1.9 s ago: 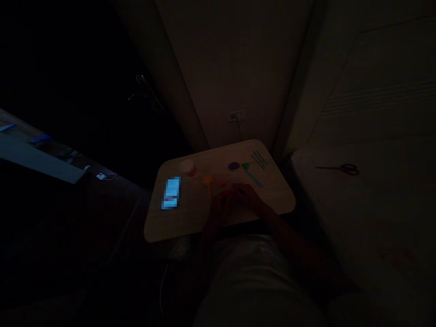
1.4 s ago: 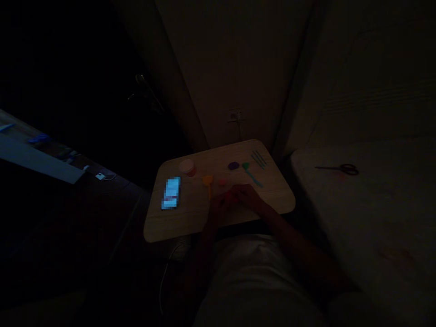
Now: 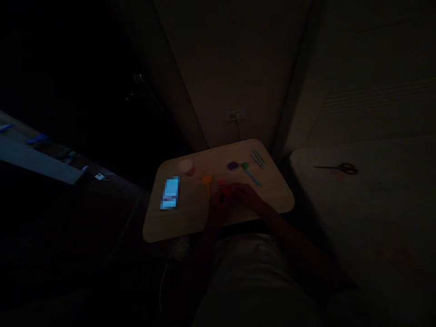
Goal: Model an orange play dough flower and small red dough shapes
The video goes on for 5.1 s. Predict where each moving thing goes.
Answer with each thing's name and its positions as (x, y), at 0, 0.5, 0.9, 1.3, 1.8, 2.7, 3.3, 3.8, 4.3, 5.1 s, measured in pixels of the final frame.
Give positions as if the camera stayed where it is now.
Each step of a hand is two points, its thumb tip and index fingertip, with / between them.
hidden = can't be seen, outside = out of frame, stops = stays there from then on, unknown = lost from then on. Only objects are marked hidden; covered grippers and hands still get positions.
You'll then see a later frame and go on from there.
left hand: (231, 191)/(233, 191) (219, 188)/(226, 194) (231, 191)/(231, 195) (234, 194)/(234, 193) (230, 192)/(231, 199) (234, 195)/(231, 194) (233, 196)/(229, 198) (228, 190)/(229, 192) (219, 189)/(226, 193) (227, 191)/(227, 199)
right hand: (230, 190)/(224, 190) (227, 195)/(223, 190) (229, 191)/(225, 191) (229, 193)/(226, 192) (231, 190)/(229, 192) (229, 192)/(230, 191) (229, 192)/(231, 194) (228, 193)/(231, 192) (228, 191)/(227, 194) (227, 195)/(228, 200)

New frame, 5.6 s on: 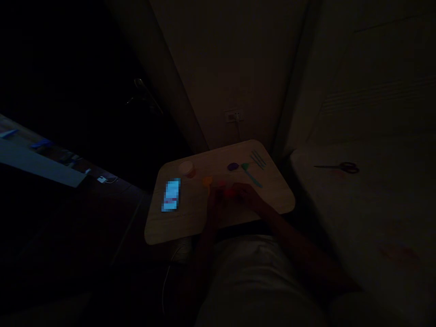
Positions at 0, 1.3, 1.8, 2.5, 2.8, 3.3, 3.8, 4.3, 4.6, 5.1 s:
left hand: (229, 195)/(225, 191) (233, 197)/(229, 190) (229, 194)/(227, 191) (227, 193)/(228, 200) (229, 194)/(230, 197) (226, 192)/(229, 198) (229, 193)/(231, 200) (231, 195)/(229, 192) stops
right hand: (232, 187)/(234, 197) (233, 189)/(231, 198) (228, 194)/(229, 197) (229, 195)/(233, 202) (233, 190)/(237, 200) (228, 197)/(228, 194) (232, 190)/(238, 201) stops

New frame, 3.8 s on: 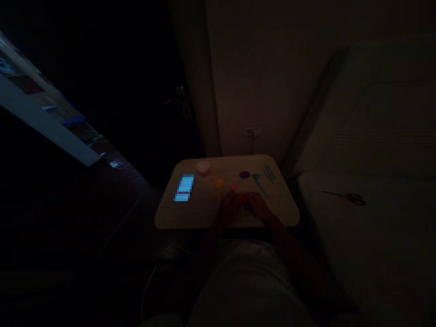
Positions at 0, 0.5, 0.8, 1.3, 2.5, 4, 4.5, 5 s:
left hand: (240, 196)/(239, 202) (241, 198)/(239, 195) (240, 197)/(238, 195) (242, 197)/(240, 195) (237, 197)/(236, 192) (237, 196)/(238, 195) (242, 201)/(240, 200) (240, 197)/(239, 195)
right hand: (243, 193)/(246, 205) (242, 195)/(243, 196) (241, 196)/(240, 196) (244, 194)/(244, 200) (240, 198)/(240, 196) (241, 200)/(240, 193) unknown

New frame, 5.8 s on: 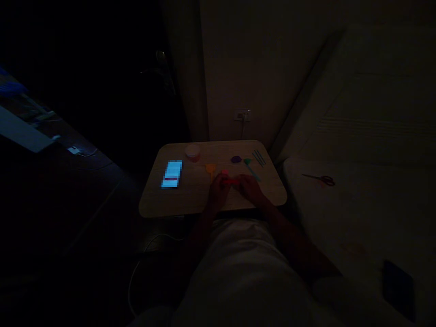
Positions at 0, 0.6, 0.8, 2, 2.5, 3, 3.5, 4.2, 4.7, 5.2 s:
left hand: (229, 184)/(229, 180) (235, 185)/(230, 183) (234, 184)/(229, 181) (231, 182)/(232, 179) (229, 182)/(226, 183) (229, 182)/(226, 178) (229, 179)/(226, 179) (232, 182)/(230, 189) (232, 182)/(231, 191) (233, 182)/(232, 183)
right hand: (237, 176)/(238, 187) (237, 177)/(239, 186) (236, 177)/(238, 186) (231, 183)/(234, 185) (228, 185)/(230, 179) (228, 185)/(226, 186) (228, 189)/(231, 189) (230, 188)/(234, 197) (231, 187)/(231, 191) (234, 181)/(236, 189)

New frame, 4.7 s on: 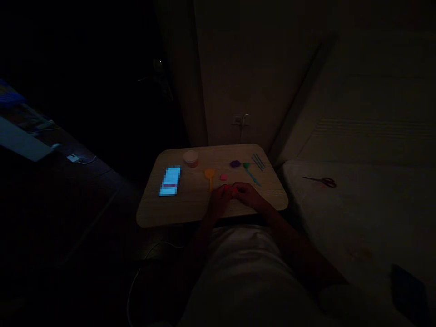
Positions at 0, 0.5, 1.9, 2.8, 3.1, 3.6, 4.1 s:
left hand: (232, 187)/(232, 196) (233, 188)/(232, 188) (229, 187)/(227, 187) stops
right hand: (231, 192)/(232, 196) (234, 186)/(236, 194) (231, 192)/(231, 184) (229, 194)/(229, 186) (228, 194)/(228, 188) (230, 188)/(226, 188) (234, 184)/(231, 195)

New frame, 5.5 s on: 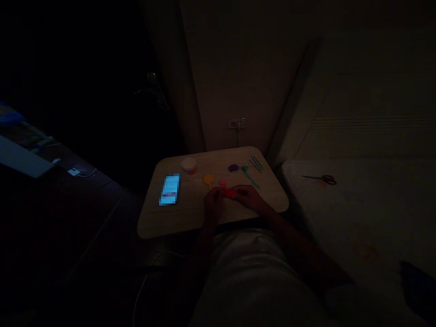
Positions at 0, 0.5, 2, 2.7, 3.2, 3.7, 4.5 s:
left hand: (223, 190)/(224, 190) (229, 194)/(227, 194) (229, 192)/(224, 188) (235, 196)/(232, 191) (244, 209)/(241, 198) (233, 194)/(231, 188) (232, 192)/(233, 202)
right hand: (230, 195)/(229, 195) (230, 194)/(233, 192) (233, 191)/(235, 189) (232, 195)/(237, 189) (230, 204)/(231, 194) (232, 192)/(230, 188) (232, 192)/(235, 200)

